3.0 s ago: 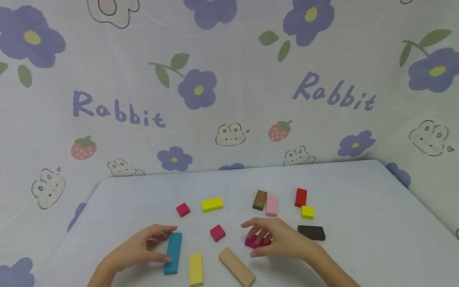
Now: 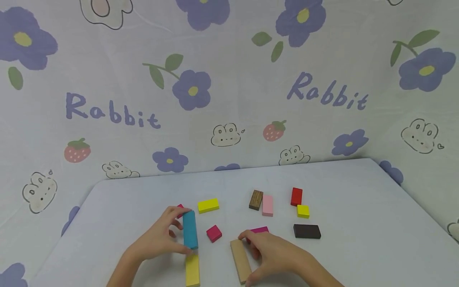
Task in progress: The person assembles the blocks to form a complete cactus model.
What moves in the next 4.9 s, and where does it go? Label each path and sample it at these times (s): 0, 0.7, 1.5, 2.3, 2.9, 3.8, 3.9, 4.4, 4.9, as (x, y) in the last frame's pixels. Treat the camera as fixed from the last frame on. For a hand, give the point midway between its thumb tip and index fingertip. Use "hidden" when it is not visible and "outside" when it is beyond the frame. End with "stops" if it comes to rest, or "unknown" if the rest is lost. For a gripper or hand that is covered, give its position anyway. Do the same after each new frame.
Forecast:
long teal block: (190, 230) (212, 220) (228, 222) (233, 225) (233, 228) (238, 227) stops
long light wooden block: (241, 261) (249, 258) (253, 259) (252, 263) (251, 264) (249, 264) (249, 265) stops
left hand: (200, 221) (219, 211) (233, 212) (238, 216) stops
right hand: (244, 250) (251, 248) (256, 247) (255, 252) (255, 252) (255, 252) (255, 253) (252, 254) (252, 254)

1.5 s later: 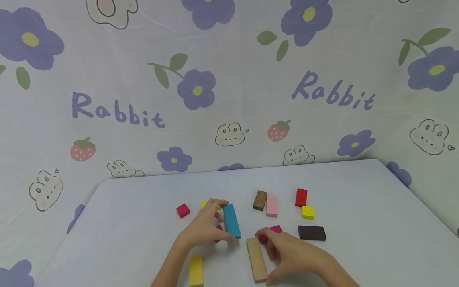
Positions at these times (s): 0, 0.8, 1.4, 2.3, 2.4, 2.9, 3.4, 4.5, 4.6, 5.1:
long teal block: (232, 222) (237, 226) (237, 228) (242, 227) (242, 227) (244, 228) (244, 228) (245, 231) (245, 232) (246, 236)
long light wooden block: (257, 259) (256, 264) (255, 265) (253, 264) (253, 265) (250, 266) (250, 266) (249, 270) (249, 270) (250, 275)
left hand: (237, 212) (242, 217) (241, 219) (242, 219) (243, 219) (244, 219) (244, 219) (248, 223) (248, 224) (249, 227)
right hand: (260, 247) (259, 252) (259, 252) (259, 253) (259, 253) (257, 254) (256, 255) (269, 242) (272, 234) (292, 205)

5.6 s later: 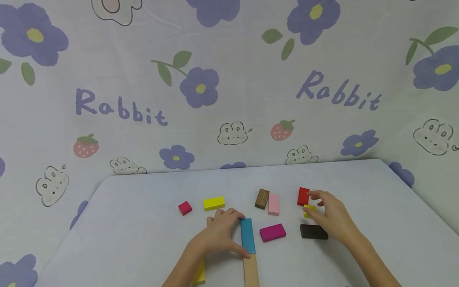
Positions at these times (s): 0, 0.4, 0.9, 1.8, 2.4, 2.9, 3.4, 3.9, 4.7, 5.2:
small yellow cube: (310, 210) (310, 210) (309, 211) (310, 213) (309, 212) (303, 207) (287, 206) (272, 206) (253, 208) (250, 214)
left hand: (251, 228) (250, 230) (250, 227) (258, 249) (259, 253) stops
right hand: (302, 197) (306, 202) (308, 204) (310, 206) (308, 206) (303, 203) (288, 202) (274, 201) (258, 203) (255, 208)

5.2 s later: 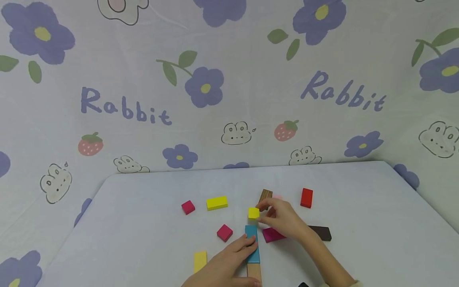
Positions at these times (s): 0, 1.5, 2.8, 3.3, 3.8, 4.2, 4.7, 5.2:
right hand: (258, 208) (255, 212) (255, 211) (265, 212) (271, 215) (272, 221) stops

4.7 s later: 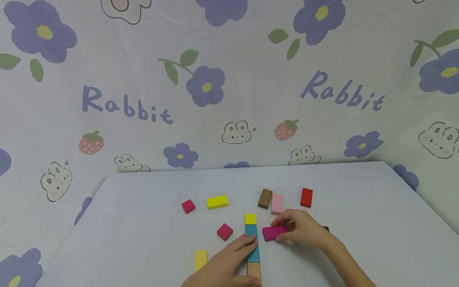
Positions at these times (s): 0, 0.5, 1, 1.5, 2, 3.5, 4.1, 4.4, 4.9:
black-brown block: (326, 229) (326, 229) (326, 229) (326, 229) (326, 229) (326, 229) (326, 229) (326, 229) (313, 246)
right hand: (273, 225) (271, 222) (268, 222) (268, 223) (267, 224) (288, 213) (300, 215) (304, 220) (304, 225)

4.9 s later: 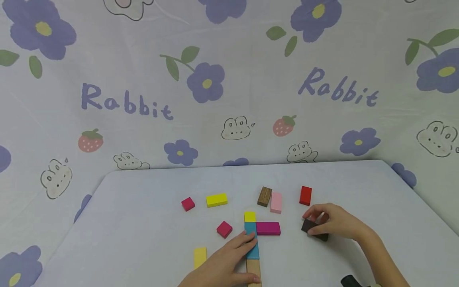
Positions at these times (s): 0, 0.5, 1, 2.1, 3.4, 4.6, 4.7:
black-brown block: (315, 230) (313, 231) (311, 232) (301, 217) (285, 215) (275, 202) (275, 202)
light pink block: (276, 202) (276, 202) (276, 202) (276, 202) (274, 202) (263, 194) (263, 194)
right hand: (303, 218) (304, 215) (309, 221) (298, 212) (284, 207) (274, 197) (274, 196)

